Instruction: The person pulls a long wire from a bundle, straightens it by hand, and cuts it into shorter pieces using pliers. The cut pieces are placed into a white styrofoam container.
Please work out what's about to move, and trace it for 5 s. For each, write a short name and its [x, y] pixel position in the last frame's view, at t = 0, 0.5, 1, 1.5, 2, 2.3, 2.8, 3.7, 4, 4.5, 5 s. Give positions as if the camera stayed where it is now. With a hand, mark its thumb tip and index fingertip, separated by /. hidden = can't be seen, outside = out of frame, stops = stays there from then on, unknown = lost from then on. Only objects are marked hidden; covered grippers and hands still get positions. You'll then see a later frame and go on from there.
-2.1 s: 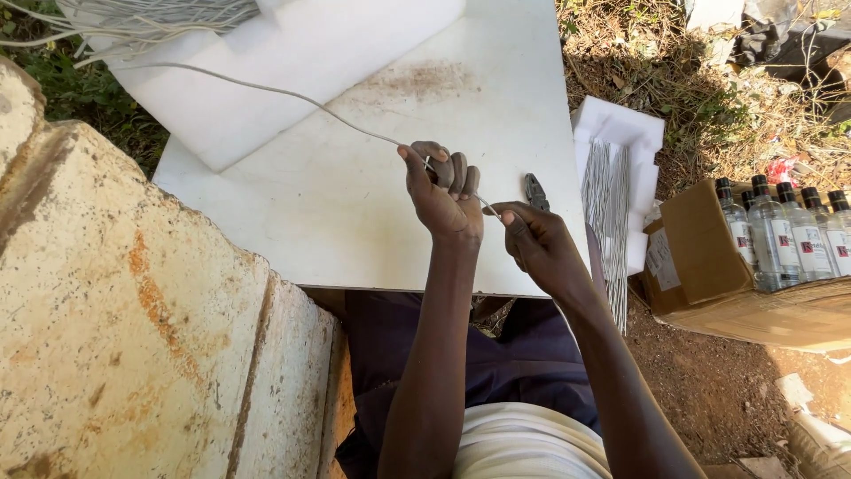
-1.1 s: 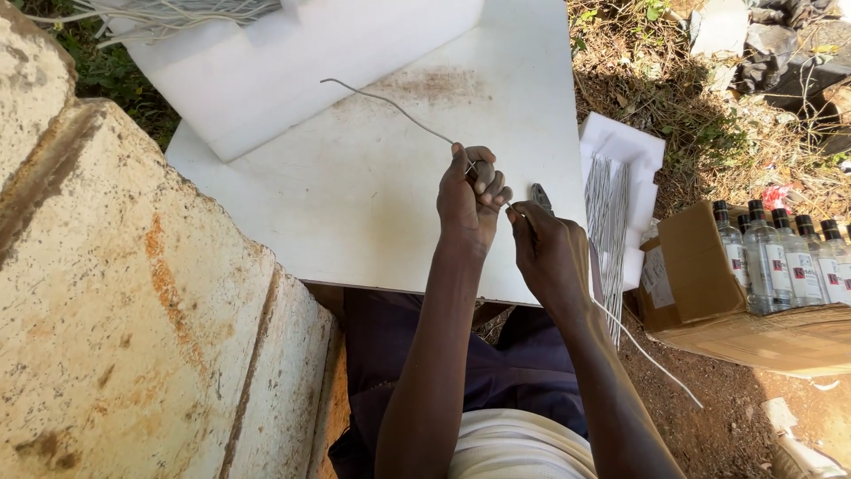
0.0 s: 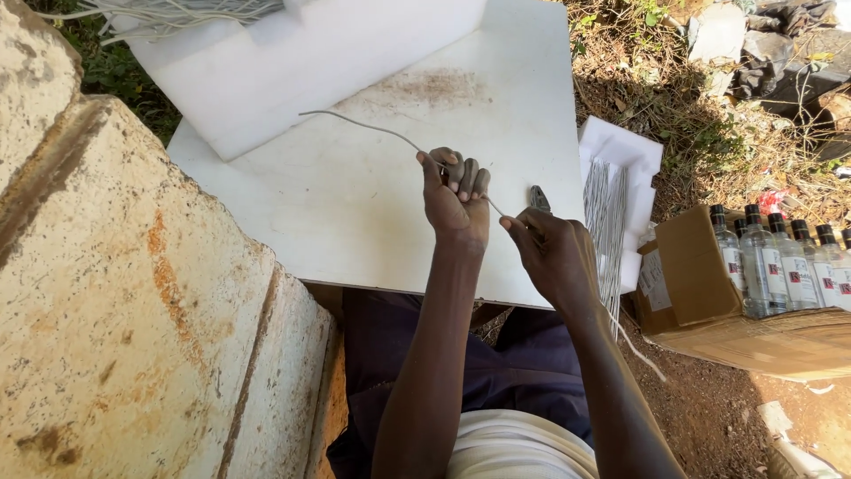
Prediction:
long grey wire: [496, 208] [501, 208] [517, 199] [511, 217] [504, 212] [498, 211] [497, 214] [492, 230] [515, 239] [510, 205] [505, 217]
left hand: [412, 154]/[448, 164] [430, 148]/[463, 178] [436, 149]/[470, 158] [444, 153]/[465, 177] [442, 146]/[464, 172] [433, 143]/[456, 175] [443, 135]/[461, 176] [404, 147]/[423, 160] [403, 151]/[423, 149] [429, 148]/[465, 163] [437, 142]/[464, 186]
right hand: [510, 219]/[520, 245] [508, 213]/[517, 249] [529, 209]/[537, 234] [506, 215]/[491, 205] [507, 216]/[502, 237] [504, 214]/[508, 251] [514, 212]/[504, 253] [502, 240]/[487, 246] [520, 244]/[519, 262] [512, 203]/[524, 237] [503, 213]/[515, 249]

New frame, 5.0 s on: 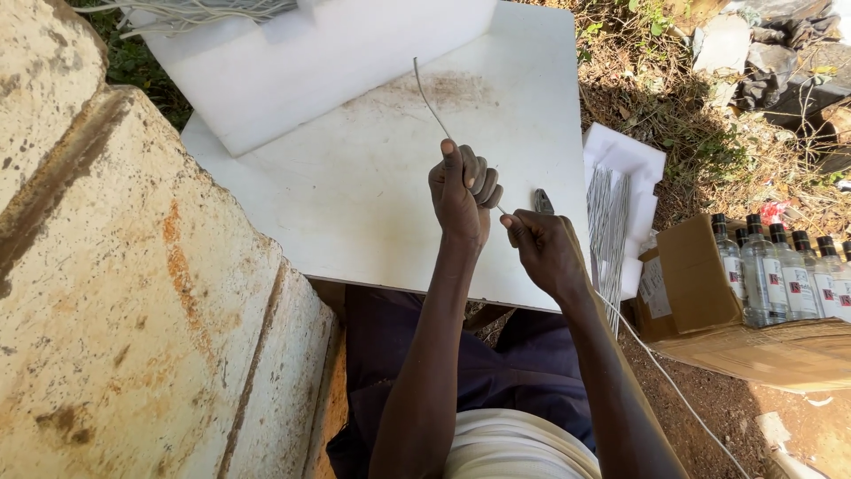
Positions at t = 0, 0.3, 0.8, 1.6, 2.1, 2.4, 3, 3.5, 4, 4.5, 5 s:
long grey wire: [507, 217] [504, 213] [508, 203] [580, 272] [582, 298] [484, 205] [583, 307] [566, 304] [625, 281] [534, 234] [490, 219]
left hand: [440, 142]/[466, 186] [439, 143]/[473, 178] [442, 153]/[475, 164] [385, 163]/[418, 158] [411, 148]/[444, 181] [420, 147]/[454, 168] [424, 159]/[460, 161] [415, 165]/[448, 162] [430, 155]/[470, 154] [402, 153]/[430, 164] [391, 143]/[420, 164]
right hand: [504, 213]/[516, 249] [506, 212]/[502, 244] [513, 210]/[507, 213] [519, 225]/[518, 239] [487, 202]/[492, 235] [488, 206]/[491, 238] [493, 205]/[487, 208] [489, 218]/[481, 212] [517, 196]/[510, 197] [492, 215]/[499, 239] [490, 223]/[495, 249]

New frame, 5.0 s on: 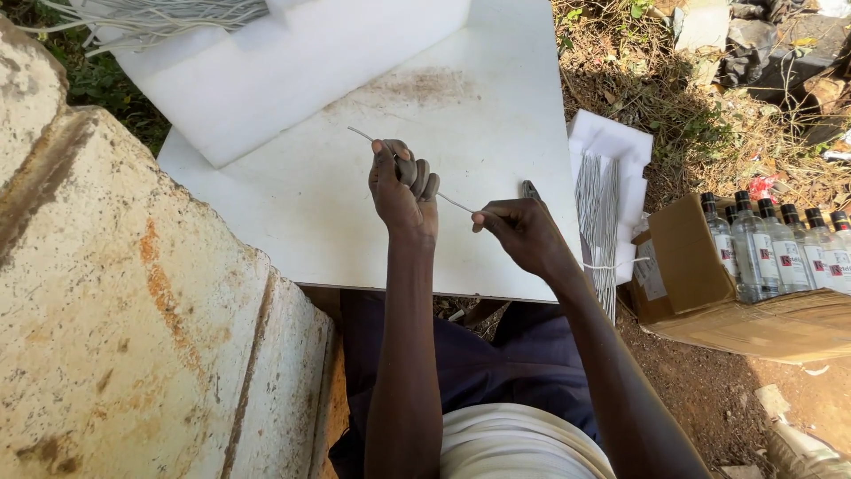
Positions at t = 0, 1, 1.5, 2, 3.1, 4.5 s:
long grey wire: [476, 213] [477, 211] [472, 215] [463, 208] [449, 206] [451, 211]
left hand: [372, 142]/[402, 162] [341, 145]/[374, 157] [334, 150]/[378, 165] [336, 151]/[381, 159] [302, 171]/[343, 182] [299, 179]/[335, 185]
right hand: [476, 217]/[483, 243] [485, 214]/[493, 238] [482, 218]/[494, 244] [475, 212]/[492, 239] [496, 229]/[513, 251] [488, 223]/[516, 255]

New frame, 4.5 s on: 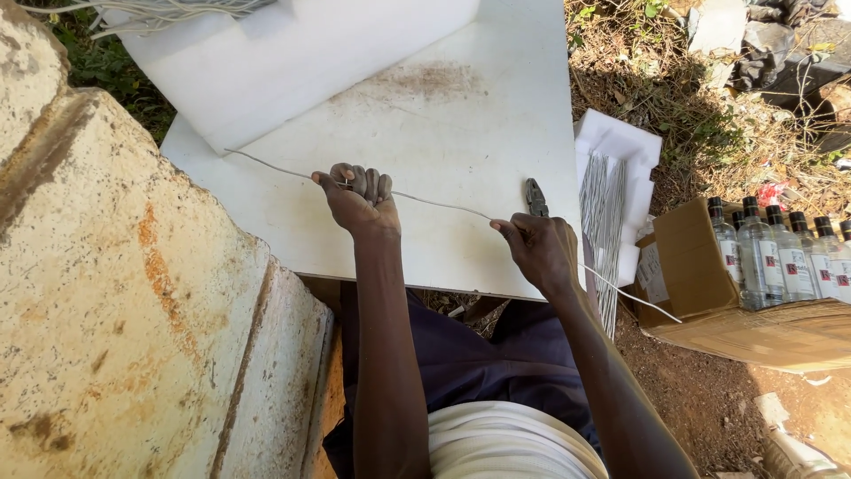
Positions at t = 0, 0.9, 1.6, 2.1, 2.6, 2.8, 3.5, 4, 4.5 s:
long grey wire: [459, 208] [449, 190] [502, 170] [423, 161] [359, 169] [363, 177] [370, 192] [369, 195] [375, 185]
red-handled pliers: [537, 205] [537, 205] [537, 205] [537, 205] [531, 174] [542, 185] [566, 85] [564, 95] [588, 91]
left hand: [308, 171]/[344, 179] [353, 162]/[394, 164] [409, 156]/[425, 159] [423, 172]/[421, 153] [413, 160]/[412, 165] [420, 161]/[413, 173] [435, 179]/[441, 178] [437, 179]/[445, 179] [445, 175]/[446, 181]
right hand: [495, 222]/[522, 254] [498, 209]/[512, 235] [604, 186]/[591, 179] [445, 160]/[437, 161] [532, 241]/[556, 214] [527, 249]/[546, 230] [552, 192]/[554, 155] [558, 189]/[559, 152] [577, 190]/[587, 158]

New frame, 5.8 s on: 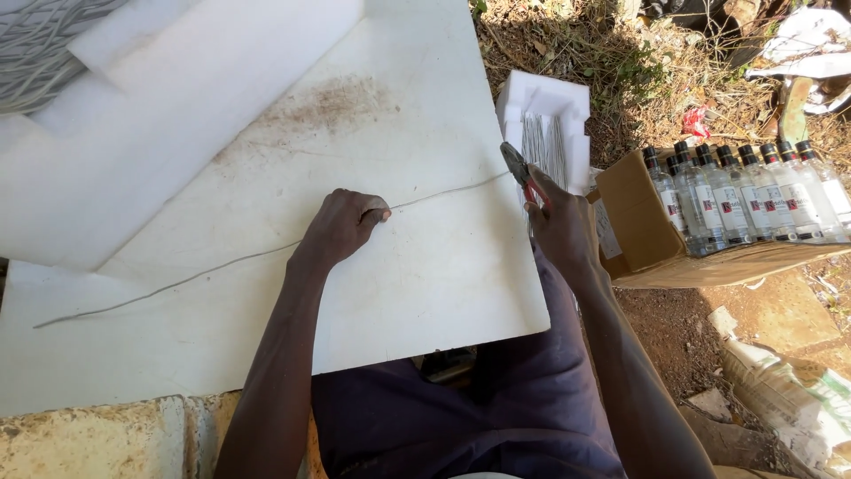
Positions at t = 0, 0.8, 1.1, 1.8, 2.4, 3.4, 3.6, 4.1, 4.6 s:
long grey wire: [289, 246] [286, 222] [289, 222] [302, 227] [336, 240] [342, 239] [334, 234] [337, 224] [326, 223]
left hand: [385, 205]/[378, 225] [394, 197]/[391, 204] [404, 189]/[395, 199] [425, 192]/[409, 210] [431, 192]/[416, 212] [430, 187]/[421, 206] [435, 184]/[428, 202] [451, 194]/[438, 212] [460, 193]/[444, 203]

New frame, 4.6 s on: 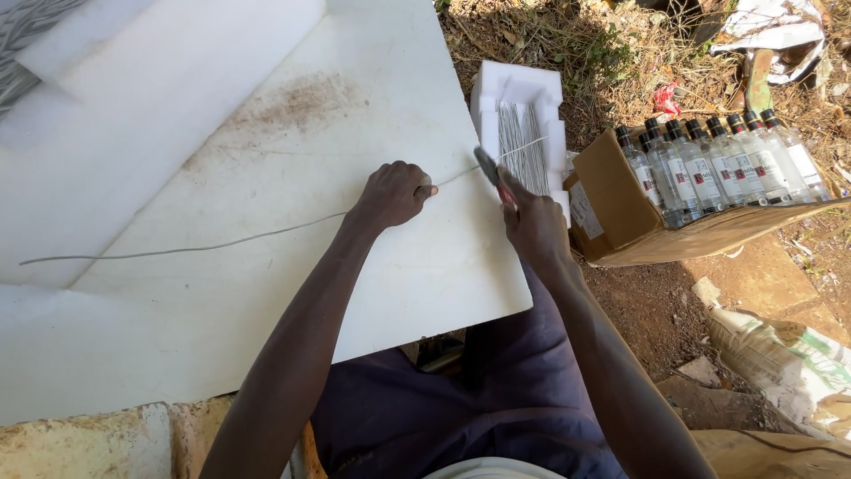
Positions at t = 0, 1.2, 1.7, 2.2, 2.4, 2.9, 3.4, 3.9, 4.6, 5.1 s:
long grey wire: [303, 225] [321, 225] [354, 226] [364, 225] [372, 220] [361, 215] [362, 213] [367, 209] [384, 199] [381, 199]
left hand: [435, 186]/[420, 198] [421, 184]/[409, 200] [437, 173]/[431, 188] [443, 172]/[440, 179] [444, 172]/[439, 179] [394, 200]/[401, 206] [403, 193]/[402, 208] [399, 191]/[397, 208] [409, 190]/[402, 207] [413, 187]/[403, 204]
right hand: [507, 206]/[504, 161] [502, 200]/[499, 157] [504, 203]/[506, 162] [495, 206]/[493, 164] [497, 209]/[495, 168] [499, 212]/[497, 172] [494, 208]/[492, 166] [498, 212]/[500, 171] [501, 219]/[495, 177] [496, 212]/[492, 169]

